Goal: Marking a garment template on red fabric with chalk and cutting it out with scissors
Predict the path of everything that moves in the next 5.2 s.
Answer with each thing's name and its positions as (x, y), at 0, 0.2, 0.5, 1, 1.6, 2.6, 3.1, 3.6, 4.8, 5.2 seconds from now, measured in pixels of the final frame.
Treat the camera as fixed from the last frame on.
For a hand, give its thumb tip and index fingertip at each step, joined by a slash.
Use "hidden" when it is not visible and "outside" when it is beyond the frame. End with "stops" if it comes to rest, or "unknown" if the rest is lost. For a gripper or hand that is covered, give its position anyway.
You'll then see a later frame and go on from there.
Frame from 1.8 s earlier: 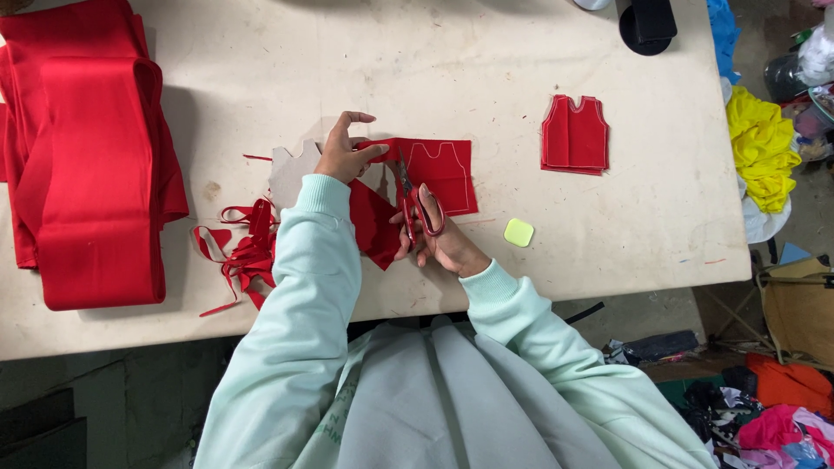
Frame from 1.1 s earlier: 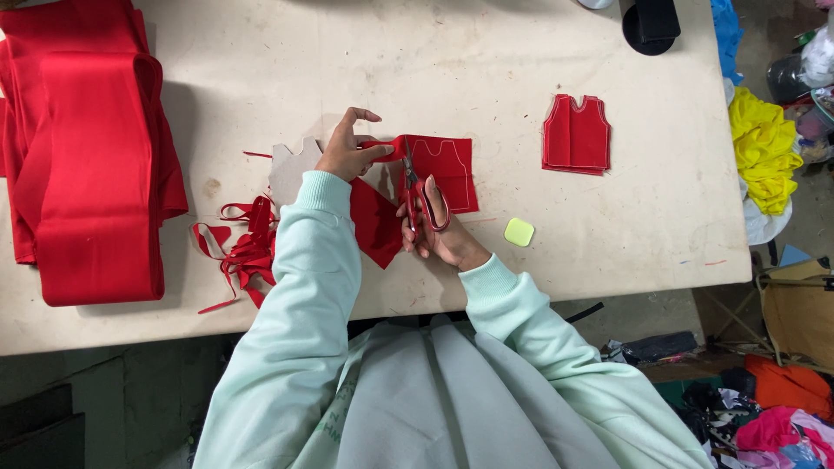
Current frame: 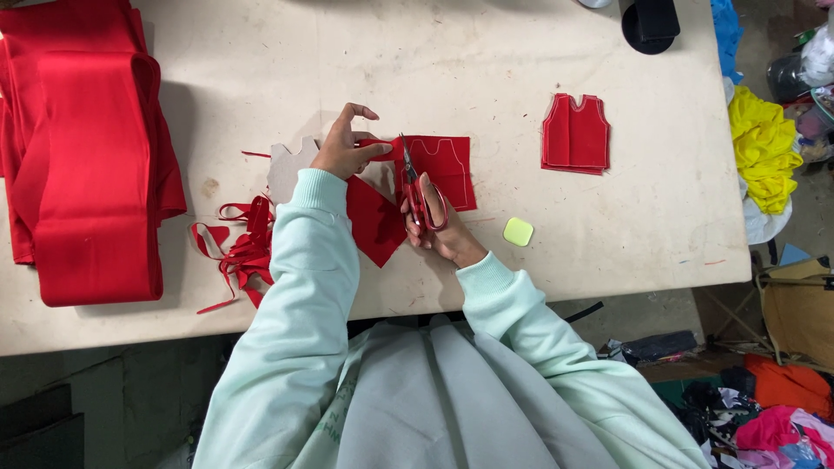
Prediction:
red-handled scissors: (414, 190) (416, 184) (430, 185) (509, 166) (499, 170) (501, 206) (476, 231) (475, 232) (479, 226) (480, 223)
red fabric piece with chalk vest outline: (438, 172) (438, 172) (438, 172) (438, 172) (431, 174) (386, 121) (403, 121) (415, 134) (417, 124) (419, 123)
bent strip of red fabric: (369, 208) (369, 209) (369, 206) (362, 179) (387, 228) stops
left hand: (385, 152)/(373, 119) (386, 158)/(379, 124) (374, 147)/(367, 120) (408, 165)/(389, 153) (424, 184)/(434, 167) (399, 155)/(381, 103) (415, 162)/(397, 105) (425, 168)/(413, 114) (427, 162)/(415, 106) (430, 161)/(419, 104)
right hand: (428, 173)/(401, 210) (434, 166)/(400, 206) (444, 167)/(411, 200) (484, 167)/(484, 171) (476, 168)/(488, 168) (512, 229)/(462, 221) (476, 259)/(453, 245) (472, 257)/(450, 248) (480, 254)/(456, 244) (477, 250)/(456, 242)

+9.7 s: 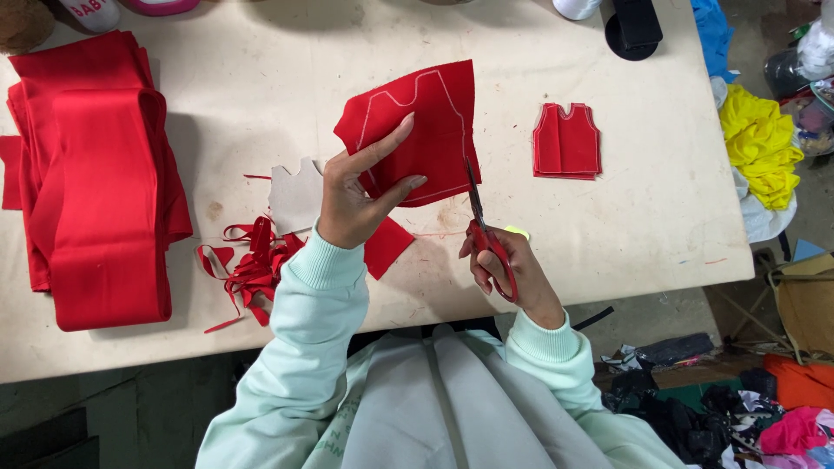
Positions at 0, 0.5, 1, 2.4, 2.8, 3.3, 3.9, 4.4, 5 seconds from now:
red fabric piece with chalk vest outline: (414, 135) (421, 141) (417, 137) (422, 144) (422, 142) (430, 151) stops
left hand: (427, 179)/(412, 122) (435, 183)/(421, 125) (432, 181)/(416, 120) (435, 187)/(421, 127) (437, 187)/(420, 124) (445, 195)/(431, 133) stops

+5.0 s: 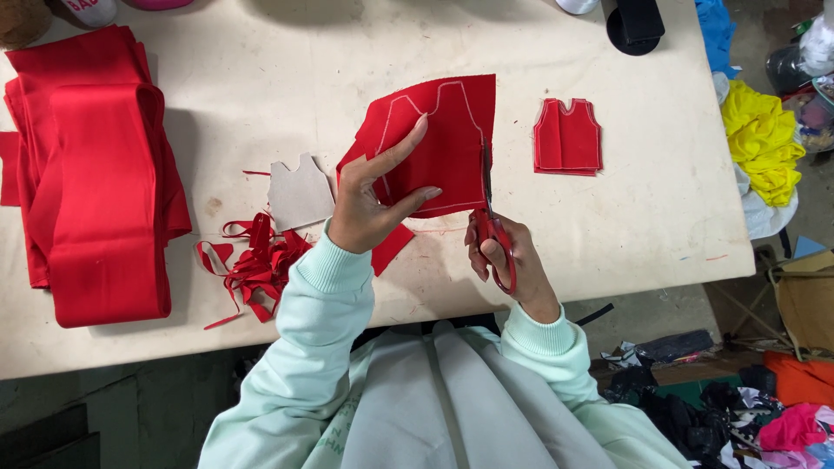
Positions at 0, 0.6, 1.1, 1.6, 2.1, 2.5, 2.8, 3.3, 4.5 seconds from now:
red fabric piece with chalk vest outline: (430, 147) (427, 145) (435, 153) (434, 149) (436, 152) (438, 158) stops

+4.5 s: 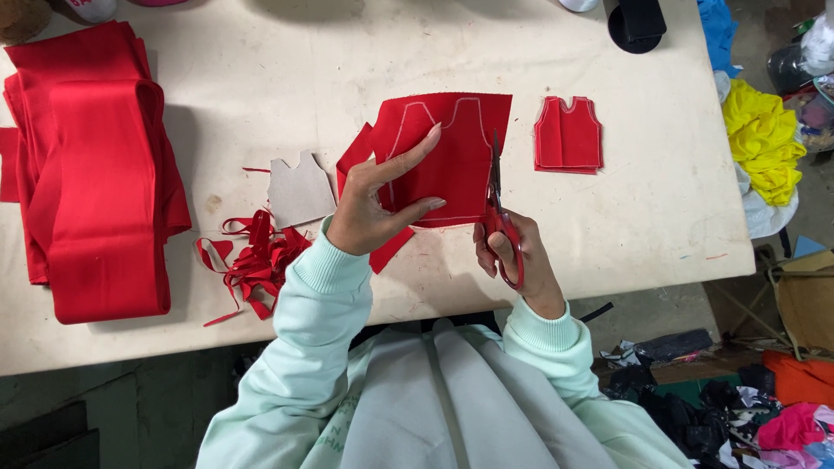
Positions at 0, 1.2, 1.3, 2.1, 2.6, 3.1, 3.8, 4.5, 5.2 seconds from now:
left hand: (449, 204)/(440, 134) (432, 193)/(435, 139) (432, 195)/(436, 140) (429, 196)/(438, 135) (432, 196)/(442, 136) (437, 196)/(442, 135) stops
right hand: (491, 234)/(474, 247) (499, 249)/(487, 246) (499, 249)/(487, 247) (499, 251)/(499, 252) (504, 254)/(498, 251) (501, 250)/(491, 247) (495, 242)/(482, 243) (494, 238)/(479, 241) (490, 232)/(482, 250)

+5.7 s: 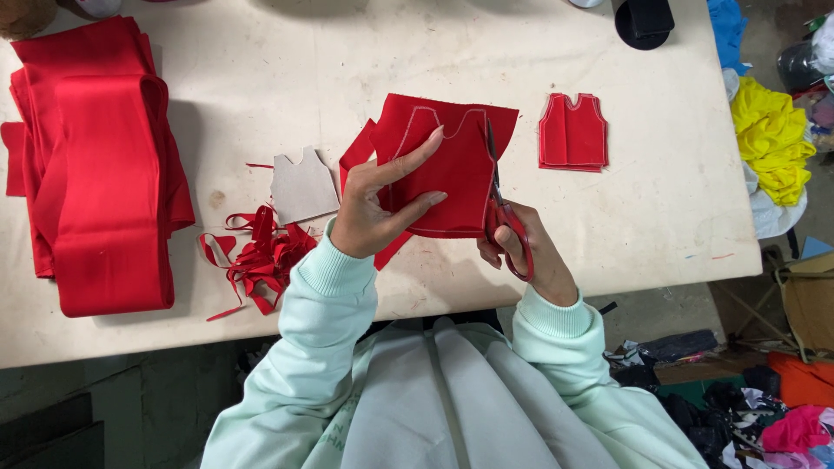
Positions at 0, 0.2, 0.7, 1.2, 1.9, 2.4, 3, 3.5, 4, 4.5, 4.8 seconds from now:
red-handled scissors: (499, 199) (499, 199) (498, 197) (495, 193) (495, 192) (495, 190) (500, 190) (500, 189) (500, 187) (489, 176) (481, 184)
left hand: (441, 199)/(435, 142) (442, 197)/(436, 140) (446, 195)/(438, 136) (446, 194)/(435, 136) (449, 199)/(442, 143) (450, 197)/(443, 141) (455, 208)/(449, 152) (456, 206)/(449, 150) (453, 198)/(443, 141) (422, 176)/(396, 153) (423, 166)/(408, 142)
right hand: (489, 228)/(480, 245) (490, 227)/(479, 246) (490, 226)/(479, 243) (486, 216)/(480, 242) (489, 216)/(479, 239) (489, 214)/(478, 238) (496, 212)/(474, 229) (492, 210)/(481, 232) (490, 204)/(482, 232) (469, 187)/(470, 214) (462, 198)/(465, 218)

